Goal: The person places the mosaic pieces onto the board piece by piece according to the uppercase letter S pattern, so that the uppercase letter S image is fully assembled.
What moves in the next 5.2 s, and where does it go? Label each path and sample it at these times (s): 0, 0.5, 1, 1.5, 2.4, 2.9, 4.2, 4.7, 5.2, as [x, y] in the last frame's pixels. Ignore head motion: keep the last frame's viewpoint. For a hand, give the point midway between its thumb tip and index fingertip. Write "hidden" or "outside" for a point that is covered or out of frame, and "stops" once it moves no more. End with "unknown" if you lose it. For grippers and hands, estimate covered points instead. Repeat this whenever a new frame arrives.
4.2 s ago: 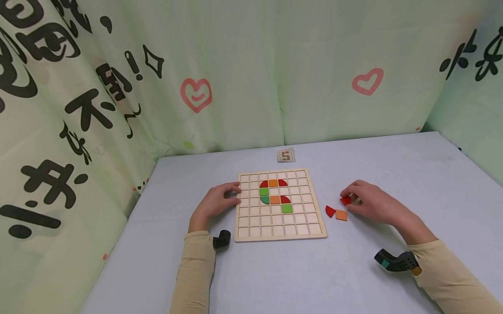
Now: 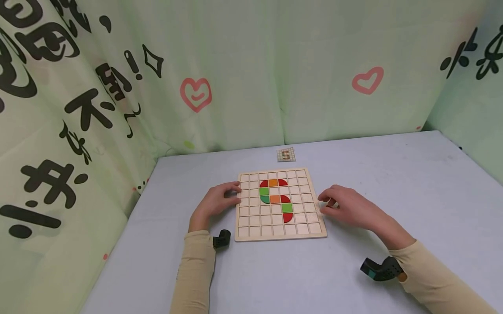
orange square mosaic piece: hidden hidden [341, 214] [343, 209] [340, 202] [325, 204] [279, 217] stops
right hand: [325, 206] [341, 208] [343, 214] [345, 209] [341, 203] [326, 204] [283, 217] stops

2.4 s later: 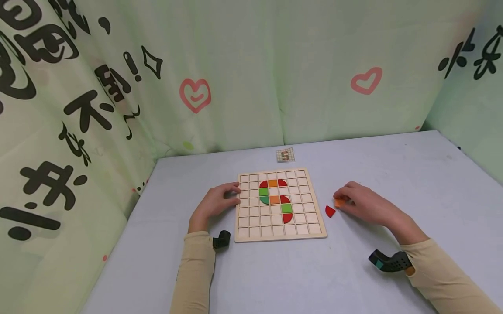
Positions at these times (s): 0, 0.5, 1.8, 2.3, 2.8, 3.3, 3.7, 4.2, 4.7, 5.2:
orange square mosaic piece: [340, 202] [325, 205] [278, 218] stops
right hand: [341, 203] [325, 205] [283, 218] [283, 219] [283, 218] [283, 218] [283, 217] [318, 206] [341, 208] [337, 210]

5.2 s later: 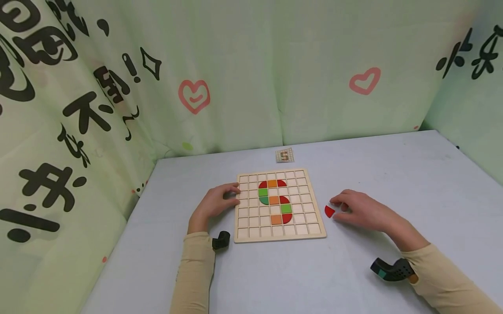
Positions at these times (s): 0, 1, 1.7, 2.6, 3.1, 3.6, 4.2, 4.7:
red quarter-circle mosaic piece: [329, 211] [329, 211] [327, 209] [313, 200] [286, 208] [273, 216] [265, 219] [265, 219]
right hand: [336, 210] [332, 211] [332, 211] [318, 203] [292, 210] [278, 218] [271, 221] [271, 220]

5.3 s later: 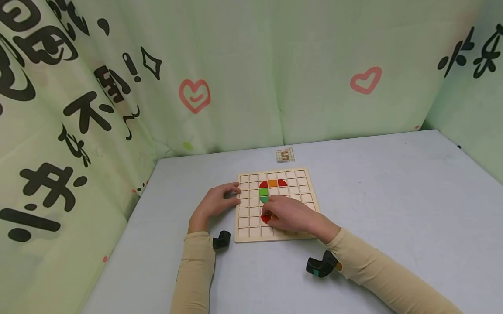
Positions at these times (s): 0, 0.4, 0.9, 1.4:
right hand: [272, 219] [279, 213] [310, 194] unknown

